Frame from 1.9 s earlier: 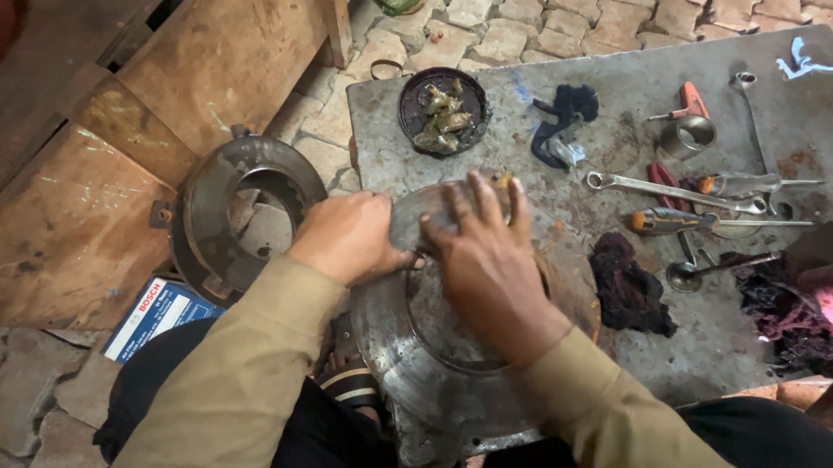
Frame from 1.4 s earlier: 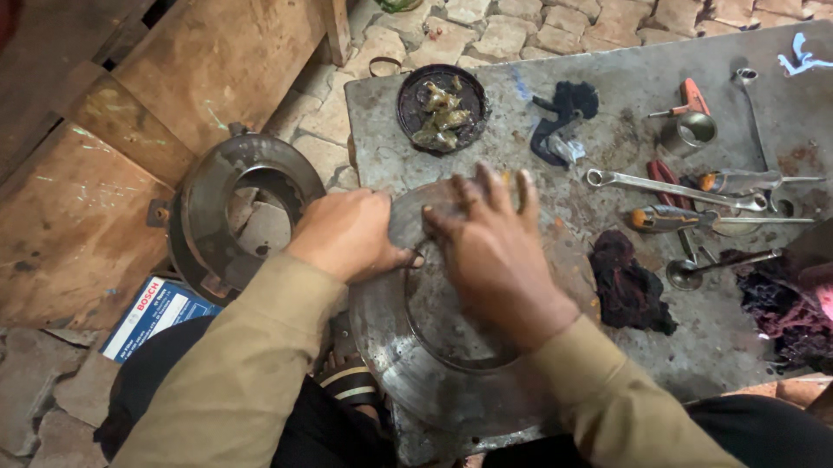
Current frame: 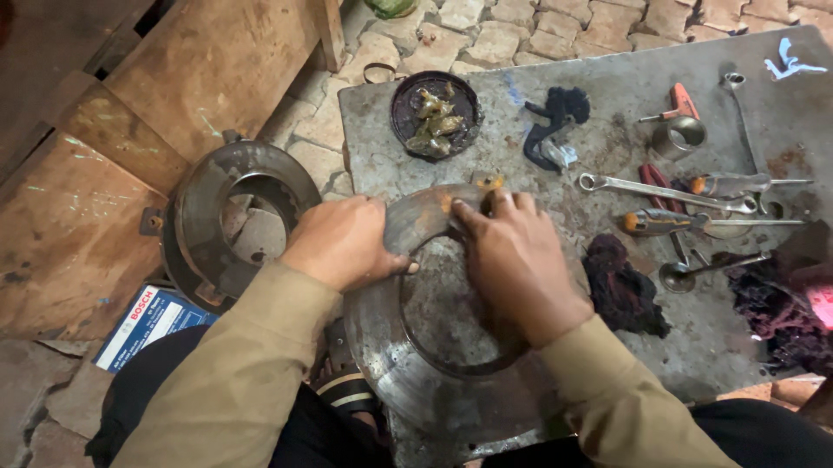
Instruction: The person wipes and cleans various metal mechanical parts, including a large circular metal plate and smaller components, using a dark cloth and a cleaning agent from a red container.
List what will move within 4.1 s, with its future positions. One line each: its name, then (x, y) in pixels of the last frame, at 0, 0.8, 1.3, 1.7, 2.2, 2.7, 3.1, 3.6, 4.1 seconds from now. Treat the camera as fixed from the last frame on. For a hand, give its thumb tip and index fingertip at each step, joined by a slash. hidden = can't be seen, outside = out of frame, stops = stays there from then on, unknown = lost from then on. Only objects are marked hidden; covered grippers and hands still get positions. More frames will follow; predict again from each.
dark folded piece of sandpaper: hidden (452, 196) (447, 199) (457, 192) (421, 207) hidden hidden hidden (572, 229)
right hand: (479, 234)/(459, 205) (448, 225)/(438, 190) (441, 235)/(429, 197) (447, 224)/(439, 189) (425, 245)/(411, 204) (436, 242)/(428, 204) (456, 237)/(453, 202) (498, 252)/(483, 208) (585, 239)/(589, 229)

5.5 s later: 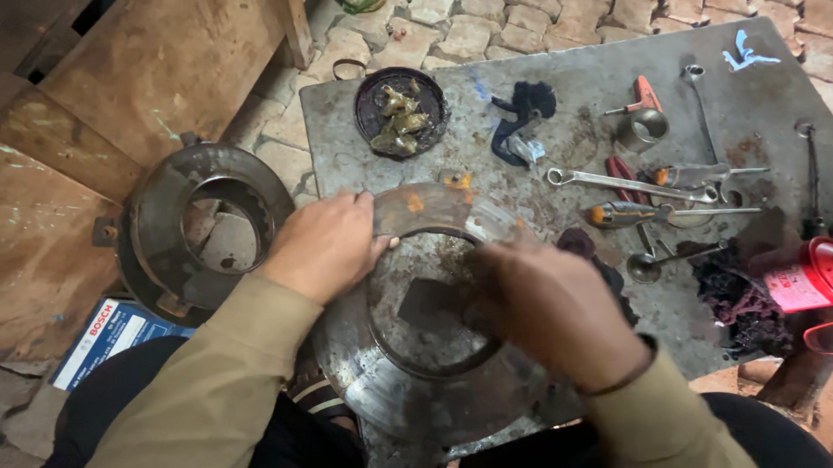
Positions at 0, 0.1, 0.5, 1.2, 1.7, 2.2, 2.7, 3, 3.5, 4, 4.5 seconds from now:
dark folded piece of sandpaper: (432, 304) (432, 303) (425, 301) (424, 297) (437, 282) (457, 258) (542, 202) (541, 210) (484, 246) (482, 245) (492, 254)
left hand: (395, 243)/(362, 214) (389, 240)/(362, 215) (385, 234)/(357, 205) (369, 263)/(335, 220) (385, 249)/(343, 214) (395, 237)/(345, 214) (393, 241)/(347, 214) (394, 239)/(348, 212) stops
right hand: (468, 300)/(473, 262) (461, 319)/(457, 273) (431, 338)/(428, 268) (433, 318)/(444, 289) (440, 306)/(442, 265) (474, 267)/(468, 235) (551, 215)/(564, 189) (519, 214)/(548, 209) (496, 278)/(480, 219) (488, 275)/(478, 222) (503, 285)/(488, 226)

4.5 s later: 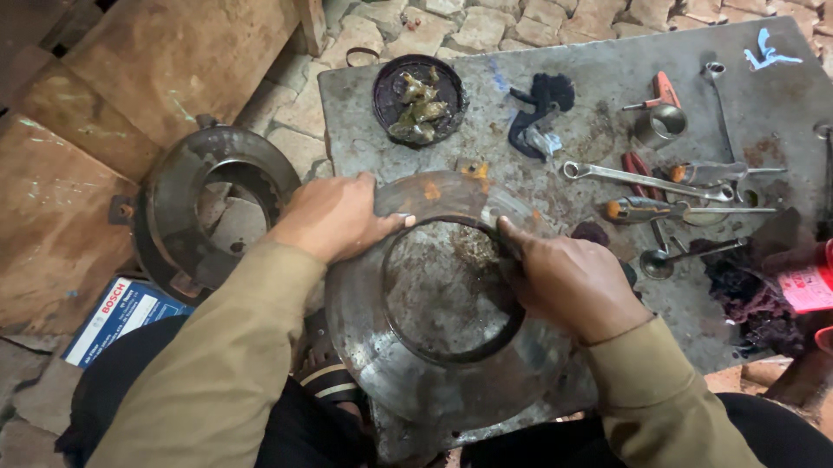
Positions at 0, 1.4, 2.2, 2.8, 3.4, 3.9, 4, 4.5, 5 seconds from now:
dark folded piece of sandpaper: (508, 243) (561, 226) (491, 206) (445, 193) (434, 209) (449, 178) (480, 181) (629, 223) (608, 248)
left hand: (407, 219)/(363, 193) (411, 221)/(366, 193) (406, 212)/(366, 197) (406, 246)/(372, 204) (408, 245)/(376, 208) (412, 247)/(379, 204) (414, 248)/(381, 201) (414, 246)/(376, 194) (413, 240)/(374, 189)
right hand: (518, 274)/(505, 215) (550, 232)/(567, 220) (489, 215)/(500, 198) (446, 203)/(454, 180) (434, 220)/(446, 202) (447, 187)/(458, 168) (471, 191)/(490, 180) (607, 230)/(625, 201) (617, 292)/(627, 251)

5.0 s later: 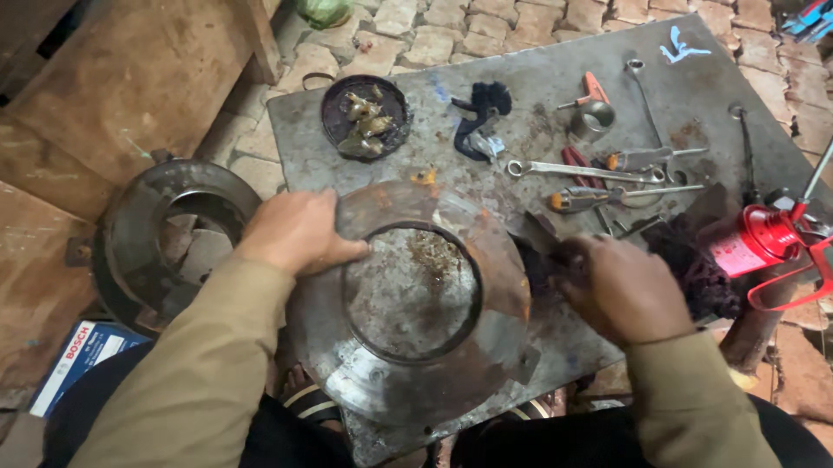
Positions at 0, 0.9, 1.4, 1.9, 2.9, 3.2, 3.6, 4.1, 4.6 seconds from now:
dark maroon cloth rag: (547, 270) (409, 240) (341, 270) (328, 282) (349, 277) (379, 239) (384, 242) (406, 233) (412, 243)
left hand: (365, 250)/(326, 206) (373, 227)/(359, 190) (327, 190)/(316, 197) (329, 191)/(317, 199) (339, 200)/(321, 210) (347, 218)/(324, 206) (349, 226)/(325, 212) (368, 254)/(332, 204) (381, 253)/(338, 207)
right hand: (557, 278)/(563, 240) (413, 260)/(430, 220) (354, 309)/(338, 280) (351, 321)/(321, 290) (362, 285)/(344, 261) (399, 253)/(395, 223) (399, 261)/(388, 222) (423, 252)/(415, 213) (420, 254)/(418, 207)

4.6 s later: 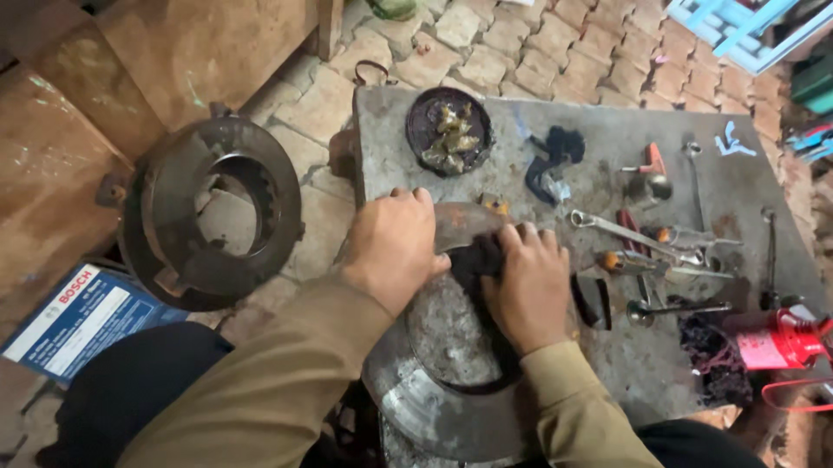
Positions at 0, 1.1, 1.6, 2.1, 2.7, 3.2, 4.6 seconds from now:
dark folded piece of sandpaper: (591, 300) (591, 300) (591, 300) (591, 300) (591, 300) hidden (579, 260)
dark maroon cloth rag: (478, 263) (413, 367) (420, 354) (422, 326) (475, 388) (629, 336) (690, 340)
left hand: (446, 266)/(414, 209) (445, 263)/(418, 208) (447, 259)/(420, 211) (450, 262)/(422, 215) (443, 254)/(413, 206) (443, 257)/(408, 209) (471, 220)/(428, 191)
right hand: (485, 275)/(500, 231) (424, 371)/(420, 346) (412, 356)/(405, 326) (421, 334)/(416, 305) (493, 424)/(483, 398) (650, 333)/(640, 307) (620, 279)/(602, 268)

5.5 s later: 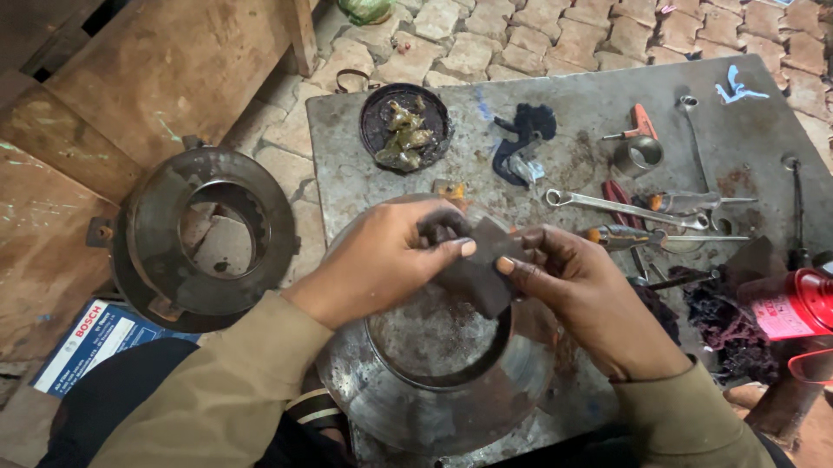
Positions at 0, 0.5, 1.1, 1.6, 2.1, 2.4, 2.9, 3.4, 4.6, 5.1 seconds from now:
dark folded piece of sandpaper: (480, 265) (479, 275) (477, 258) (476, 259) (529, 241) (501, 244) (450, 213) (408, 227) (470, 224) (458, 221)
left hand: (469, 251)/(465, 238) (472, 274)/(466, 257) (461, 254)/(454, 237) (464, 254)/(452, 238) (435, 237)/(417, 193) (414, 257)/(385, 198) (392, 252)/(391, 182) (383, 249)/(381, 169) (396, 257)/(378, 168) (391, 253)/(377, 170)
right hand: (506, 268)/(491, 252) (494, 264)/(486, 262) (456, 300)/(480, 215) (462, 290)/(482, 214) (525, 251)/(529, 240) (503, 260)/(512, 245) (470, 232)/(457, 209) (434, 247)/(416, 219) (487, 240)/(479, 216) (474, 233)/(466, 212)

